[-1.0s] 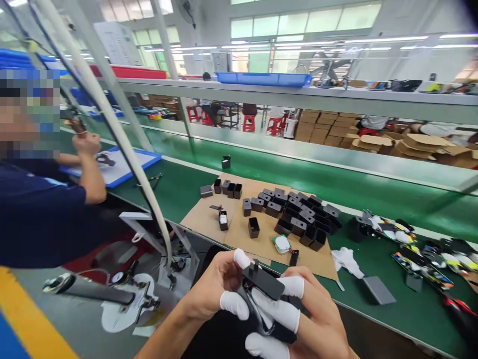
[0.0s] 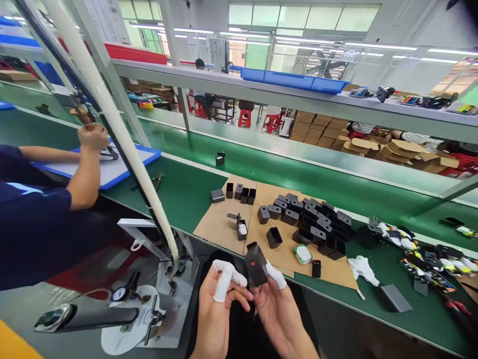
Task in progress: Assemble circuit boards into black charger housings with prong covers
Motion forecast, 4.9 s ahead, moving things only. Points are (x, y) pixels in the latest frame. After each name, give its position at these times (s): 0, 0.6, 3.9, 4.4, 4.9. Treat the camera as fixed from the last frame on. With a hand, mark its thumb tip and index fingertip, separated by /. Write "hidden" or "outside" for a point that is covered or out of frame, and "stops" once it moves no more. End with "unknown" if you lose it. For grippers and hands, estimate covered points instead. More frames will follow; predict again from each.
black charger housing with prong cover: (255, 265) (270, 230) (238, 153) stops
left hand: (231, 268)/(236, 277) (224, 239)/(230, 253) unknown
right hand: (268, 266)/(259, 268) (274, 244)/(264, 243) (438, 337)/(429, 324) (332, 262)/(330, 253) (302, 246)/(304, 246)

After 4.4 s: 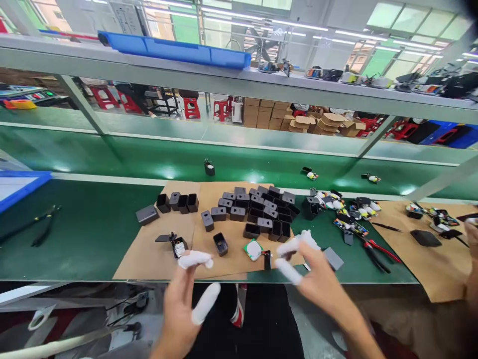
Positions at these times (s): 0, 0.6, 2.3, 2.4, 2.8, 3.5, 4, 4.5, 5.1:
black charger housing: (220, 243) (224, 249) hidden hidden hidden (268, 311) (246, 308) (242, 311) (240, 317)
circuit board with white pad and prong cover: (311, 175) (311, 175) (275, 168) (274, 168) (279, 158) (352, 320) (296, 300) (243, 281) (233, 300)
left hand: (220, 271)/(207, 255) (225, 254)/(220, 237) unknown
right hand: (271, 262)/(270, 251) (248, 248)/(253, 244) (274, 168)/(277, 166) (272, 167)/(275, 165) (273, 160)/(271, 164) outside/(310, 307) unknown

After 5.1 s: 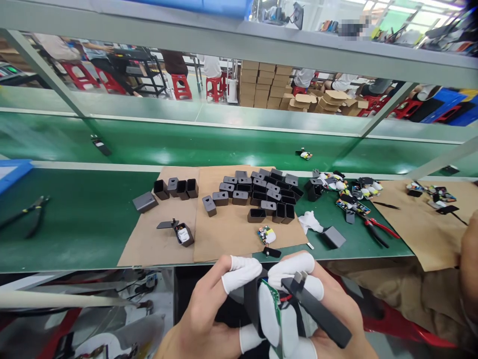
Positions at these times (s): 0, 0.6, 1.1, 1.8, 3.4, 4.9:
black charger housing: (253, 302) (250, 304) (248, 303) (249, 306) (238, 256) hidden
left hand: (268, 318)/(264, 273) (263, 317)/(259, 274) (263, 318)/(258, 274) (223, 298)/(241, 266) (238, 266)/(227, 248) (148, 234)/(145, 236)
right hand: outside/(277, 317) (265, 349)/(265, 304) (256, 331)/(266, 301) (271, 358)/(273, 275) (246, 246)/(243, 237) unknown

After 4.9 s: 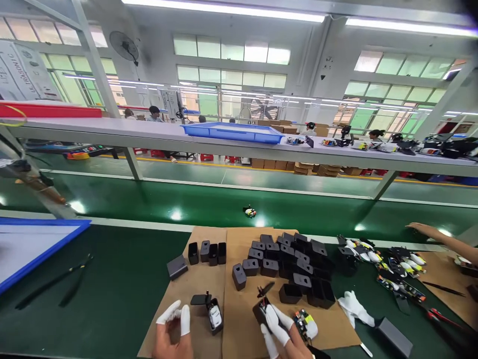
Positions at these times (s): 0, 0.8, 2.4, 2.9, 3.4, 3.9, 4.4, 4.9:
circuit board with yellow part and prong cover: (250, 211) (250, 211) (250, 211) (214, 197) (209, 200) (169, 311) (171, 309) (181, 303)
left hand: (188, 305)/(179, 307) (188, 306)/(182, 304) (187, 241)/(186, 240) (213, 200)/(207, 200) (209, 210)/(200, 206) (188, 311)/(179, 300) (190, 311)/(183, 306) (192, 310)/(185, 303)

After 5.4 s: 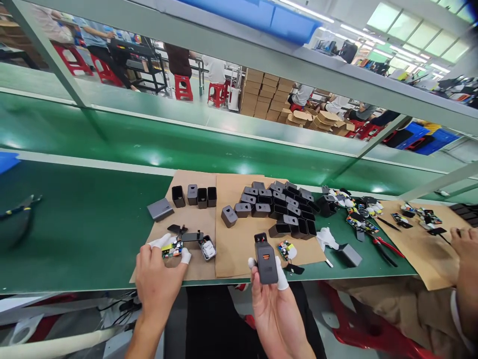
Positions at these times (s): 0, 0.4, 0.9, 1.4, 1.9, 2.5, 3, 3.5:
black charger housing: (266, 262) (264, 256) (261, 251) (255, 245) (259, 245) (257, 243) (267, 237) (247, 241)
right hand: (274, 267)/(260, 259) (279, 258)/(265, 251) (263, 260)/(262, 253) (260, 255)/(258, 248) (260, 255)/(269, 246) (260, 258)/(260, 250) (276, 244)/(272, 238) (257, 255)/(255, 247)

